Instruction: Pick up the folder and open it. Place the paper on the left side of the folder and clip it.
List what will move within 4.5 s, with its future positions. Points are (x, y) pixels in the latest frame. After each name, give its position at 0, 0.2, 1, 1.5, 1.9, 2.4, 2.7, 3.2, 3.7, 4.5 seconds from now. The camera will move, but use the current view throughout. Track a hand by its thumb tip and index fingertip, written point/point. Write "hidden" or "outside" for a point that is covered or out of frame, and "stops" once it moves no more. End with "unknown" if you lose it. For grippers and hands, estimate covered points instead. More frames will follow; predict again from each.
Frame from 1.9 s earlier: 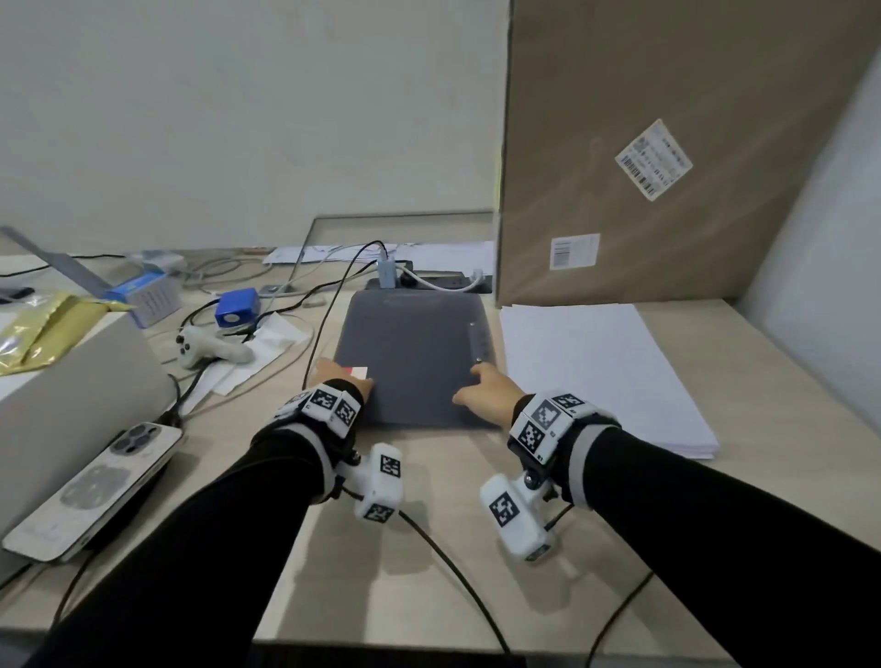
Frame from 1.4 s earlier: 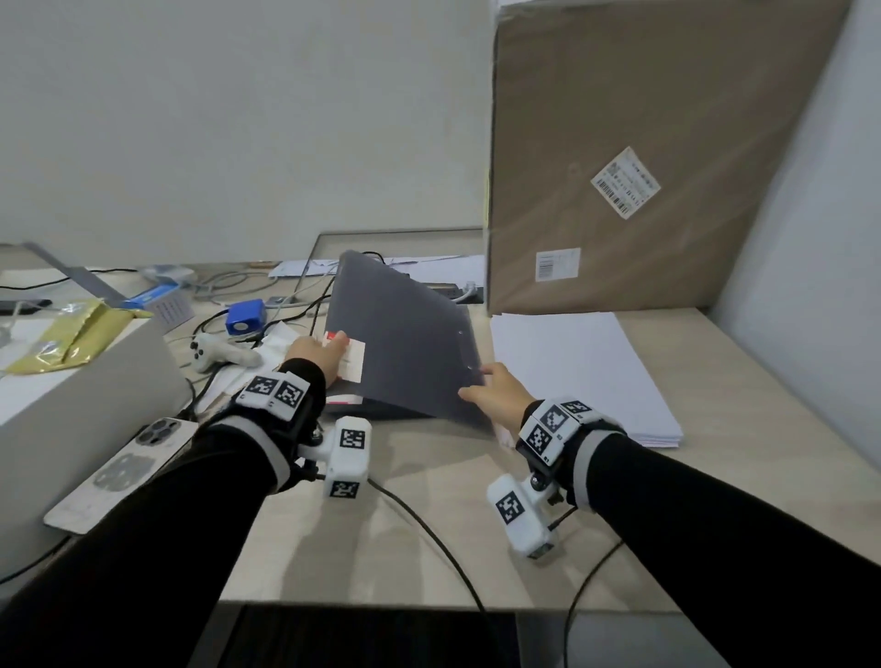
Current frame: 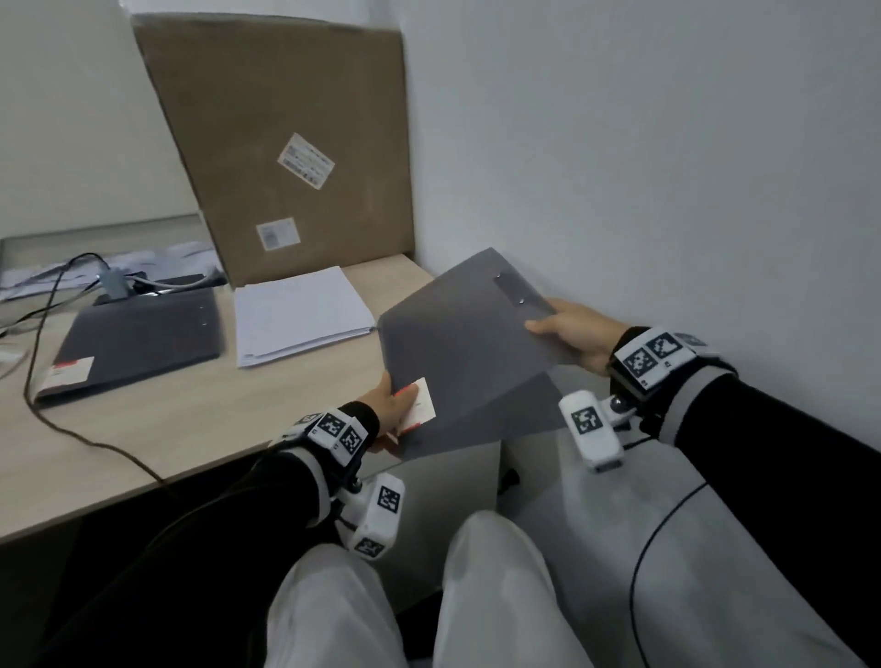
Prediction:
gray clip folder: (468, 351) (473, 339) (368, 396) (380, 413) (380, 421) (382, 420) (391, 429) (388, 437) (388, 437) (412, 450)
left hand: (418, 384)/(402, 377) (419, 356)/(404, 384) (203, 396)/(217, 397) (155, 458)/(142, 436) (214, 477)/(204, 418) (200, 395)/(205, 431) (214, 404)/(192, 426) (308, 369)/(303, 365) (355, 392)/(343, 359) (354, 392)/(344, 358)
right hand: (528, 328)/(513, 318) (519, 292)/(487, 277) (304, 382)/(329, 343) (316, 421)/(330, 369) (319, 430)/(327, 375) (324, 427)/(332, 374) (323, 438)/(327, 382) (336, 384)/(338, 355) (390, 359)/(394, 325) (440, 296)/(430, 294)

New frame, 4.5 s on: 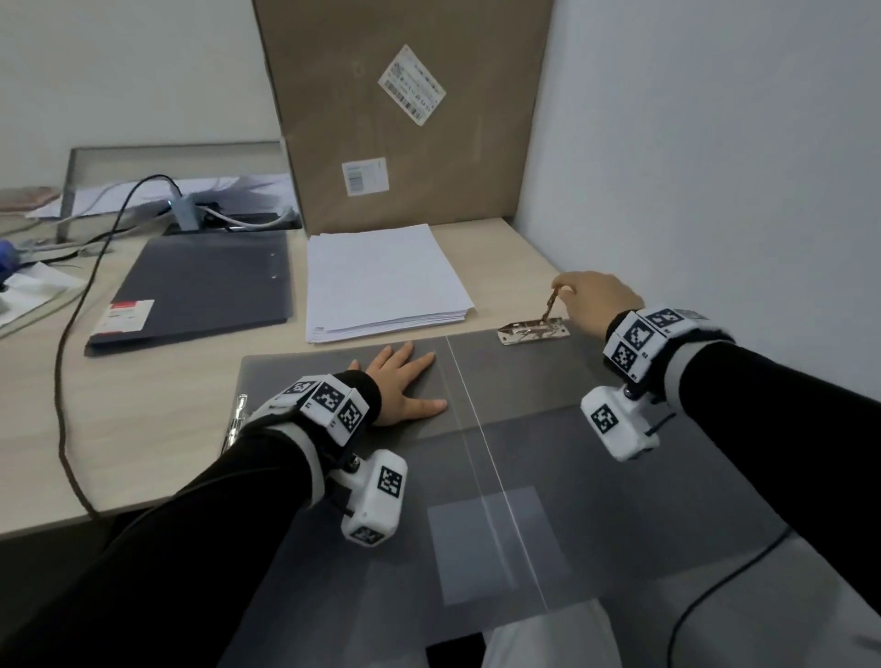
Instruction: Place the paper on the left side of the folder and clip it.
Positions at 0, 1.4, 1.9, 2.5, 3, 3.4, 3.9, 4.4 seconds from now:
gray clip folder: (496, 475) (486, 468) (486, 468) (486, 468) (486, 468) (461, 456) (503, 381) (501, 402)
white paper sheets: (383, 280) (382, 273) (384, 271) (393, 212) (369, 242) (402, 350) (343, 436) (343, 464)
left hand: (444, 404)/(432, 352) (346, 302)/(318, 285) (330, 283)/(329, 291) (310, 257)/(316, 237) (335, 325)/(325, 326) (250, 386)/(243, 367) (223, 446)/(246, 423) (228, 467)/(251, 405)
right hand: (570, 292)/(552, 285) (451, 296)/(458, 291) (430, 305)/(443, 304) (453, 233)/(449, 232) (432, 310)/(425, 297) (488, 369)/(473, 361) (438, 444)/(428, 451) (430, 474)/(420, 479)

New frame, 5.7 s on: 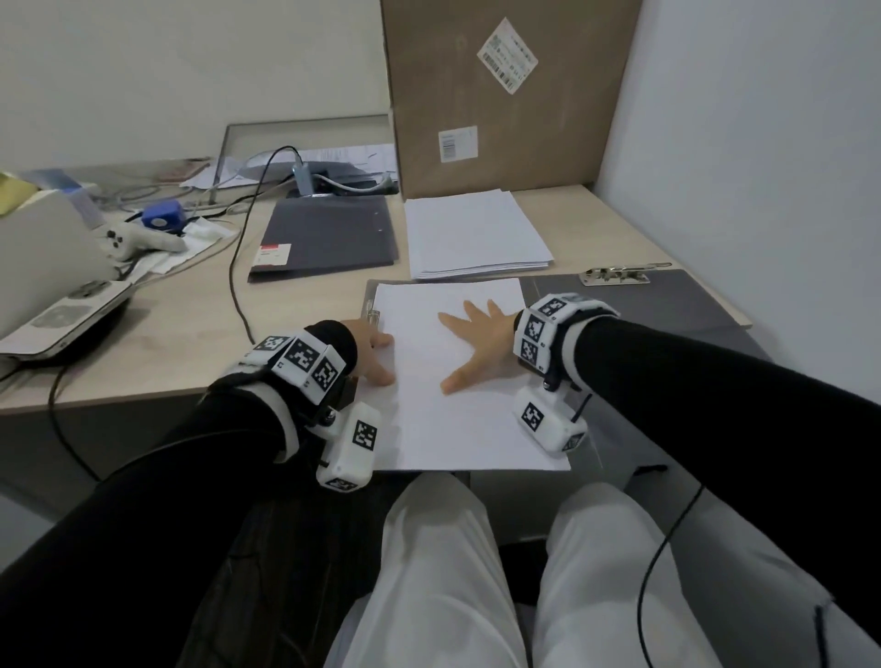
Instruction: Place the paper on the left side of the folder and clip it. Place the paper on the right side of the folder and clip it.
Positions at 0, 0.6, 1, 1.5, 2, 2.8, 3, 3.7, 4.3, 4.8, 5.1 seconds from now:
gray clip folder: (571, 365) (570, 376) (561, 384) (566, 378) (563, 377) (561, 382) (564, 375) (569, 369) (577, 407) stops
white paper sheets: (461, 375) (453, 381) (455, 382) (459, 382) (462, 386) (460, 389) (462, 386) (463, 384) (460, 410) stops
left hand: (394, 376)/(386, 333) (359, 277)/(372, 295) (363, 341)/(350, 326) (377, 375)/(369, 331) (373, 375)/(369, 323) (382, 402)/(367, 328) (381, 401)/(367, 327) (380, 385)/(368, 334) (441, 246)/(417, 233) (443, 247)/(419, 240) (446, 231)/(433, 234)
right hand: (441, 388)/(447, 307) (442, 393)/(442, 313) (442, 395)/(440, 315) (446, 398)/(438, 316) (450, 400)/(440, 318) (449, 401)/(440, 319) (449, 400)/(441, 317) (449, 360)/(447, 316) (519, 238)/(547, 224) (520, 247)/(531, 239) (512, 242)/(529, 238)

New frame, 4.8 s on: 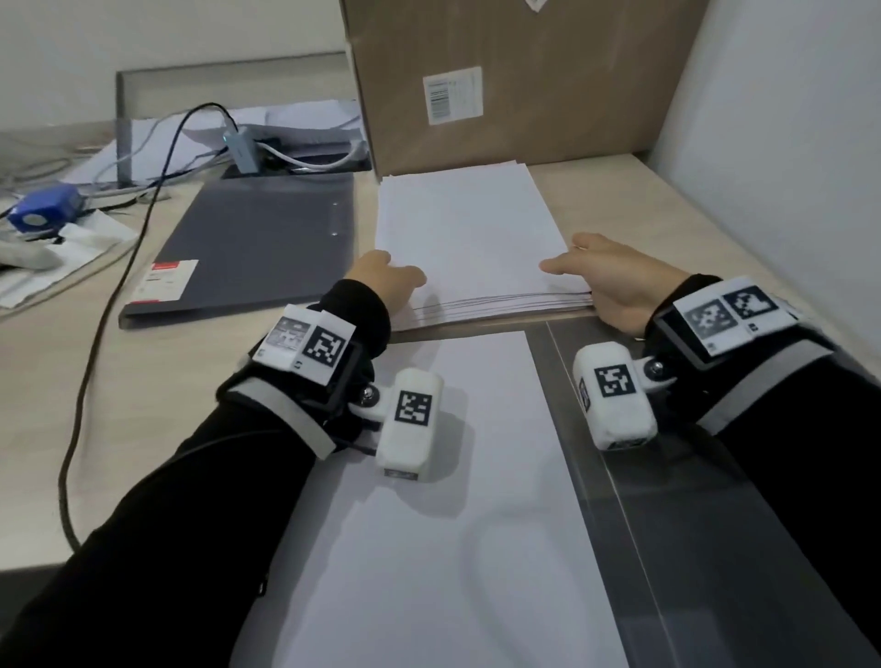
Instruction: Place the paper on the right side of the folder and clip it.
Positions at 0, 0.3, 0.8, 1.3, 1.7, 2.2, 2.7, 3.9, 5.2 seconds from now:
gray clip folder: (619, 496) (619, 496) (619, 496) (619, 496) (619, 496) (554, 533) outside stops
white paper sheets: (440, 510) (440, 510) (440, 510) (440, 510) (440, 510) (377, 546) outside stops
white paper sheets: (471, 237) (470, 230) (497, 123) (490, 131) (749, 251) (773, 378) (719, 433) (728, 571) (717, 576)
left hand: (418, 270)/(385, 254) (422, 246)/(405, 246) (379, 245)/(390, 211) (414, 304)/(401, 290) (545, 463)/(526, 381) (520, 521)/(530, 449) (560, 435)/(558, 398) (550, 456)/(534, 420) (595, 494)/(539, 391)
right hand: (542, 270)/(558, 250) (529, 264)/(555, 248) (567, 181)/(560, 186) (517, 285)/(532, 287) (862, 371)/(826, 353) outside/(871, 486) (832, 545)/(796, 507) outside (876, 553)/outside

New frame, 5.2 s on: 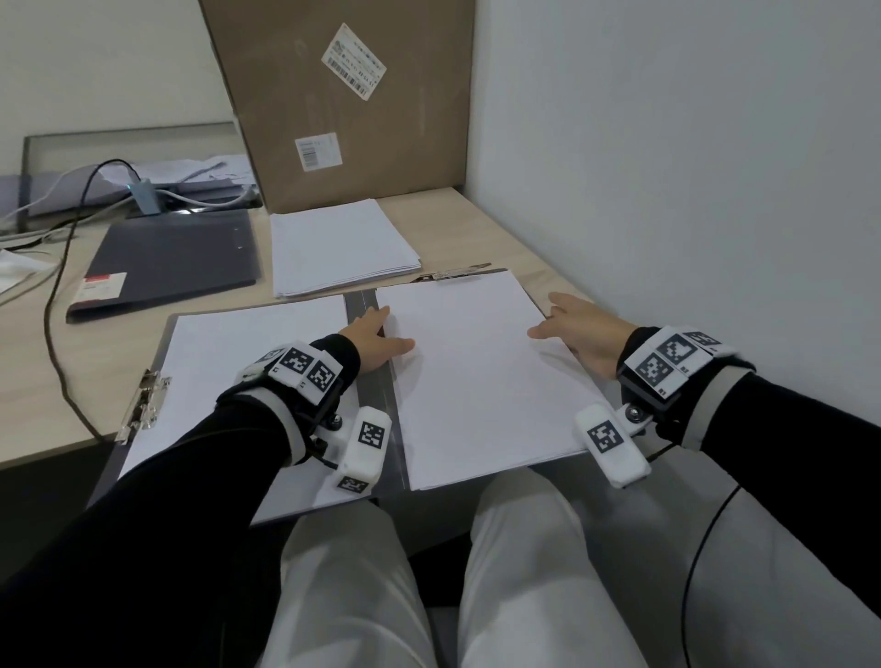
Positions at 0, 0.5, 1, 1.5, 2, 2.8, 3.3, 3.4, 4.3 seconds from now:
left hand: (414, 341)/(385, 306) (516, 491)/(531, 382) (497, 462)/(490, 372) (494, 403)/(461, 347) (503, 486)/(496, 382) (457, 391)/(423, 341) (458, 384)/(430, 345) (455, 382)/(429, 344) (429, 329)/(406, 301)
right hand: (527, 333)/(552, 298) (571, 360)/(571, 359) (573, 379)/(558, 376) (568, 377)/(556, 377) (587, 440)/(576, 390) (587, 447)/(563, 381) (565, 370)/(552, 368) (567, 374)/(552, 368) (565, 341)/(575, 329)

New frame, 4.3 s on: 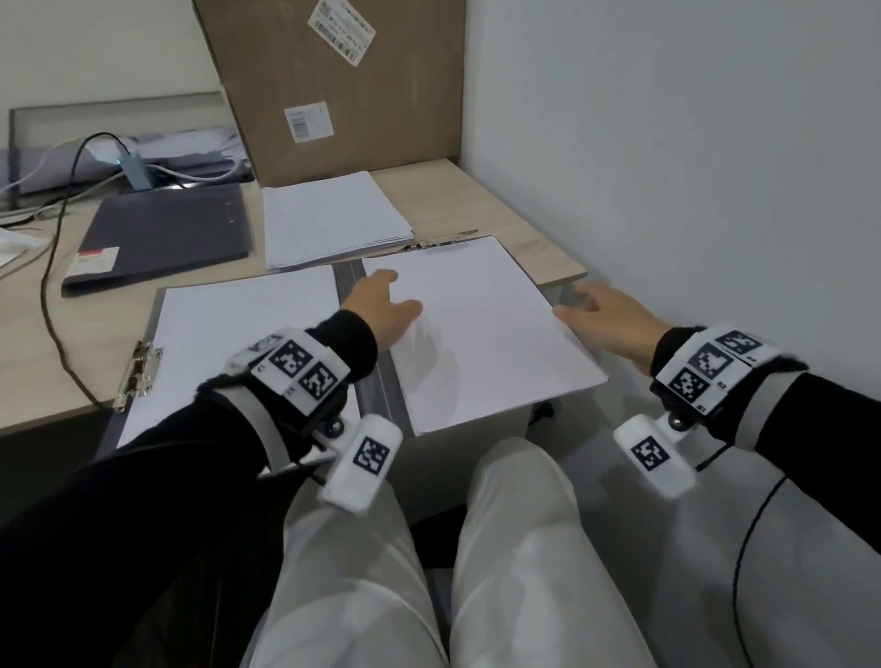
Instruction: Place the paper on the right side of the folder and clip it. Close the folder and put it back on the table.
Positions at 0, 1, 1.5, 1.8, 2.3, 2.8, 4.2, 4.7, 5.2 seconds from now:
gray clip folder: (372, 358) (361, 362) (358, 364) (358, 370) (365, 372) (372, 353) (443, 293) (440, 285) (519, 227)
white paper sheets: (234, 358) (234, 358) (234, 358) (234, 358) (234, 358) (234, 358) (347, 303) (373, 250) hidden
white paper sheets: (475, 331) (476, 360) (473, 359) (476, 361) (479, 348) (472, 332) (542, 248) (534, 253) (562, 255)
left hand: (418, 296)/(396, 269) (473, 239)/(474, 222) (401, 226)/(404, 230) (399, 247)/(397, 250) (394, 260)/(392, 243) (416, 345)/(415, 305) (273, 326)/(232, 320) (319, 168)/(278, 121) (522, 209)/(503, 161)
right hand: (554, 307)/(565, 296) (462, 281)/(486, 246) (462, 280)/(486, 247) (462, 279)/(486, 247) (464, 279)/(488, 248) (541, 286)/(548, 295) (619, 269)/(611, 227) (613, 266)/(597, 232) (647, 187)/(594, 233)

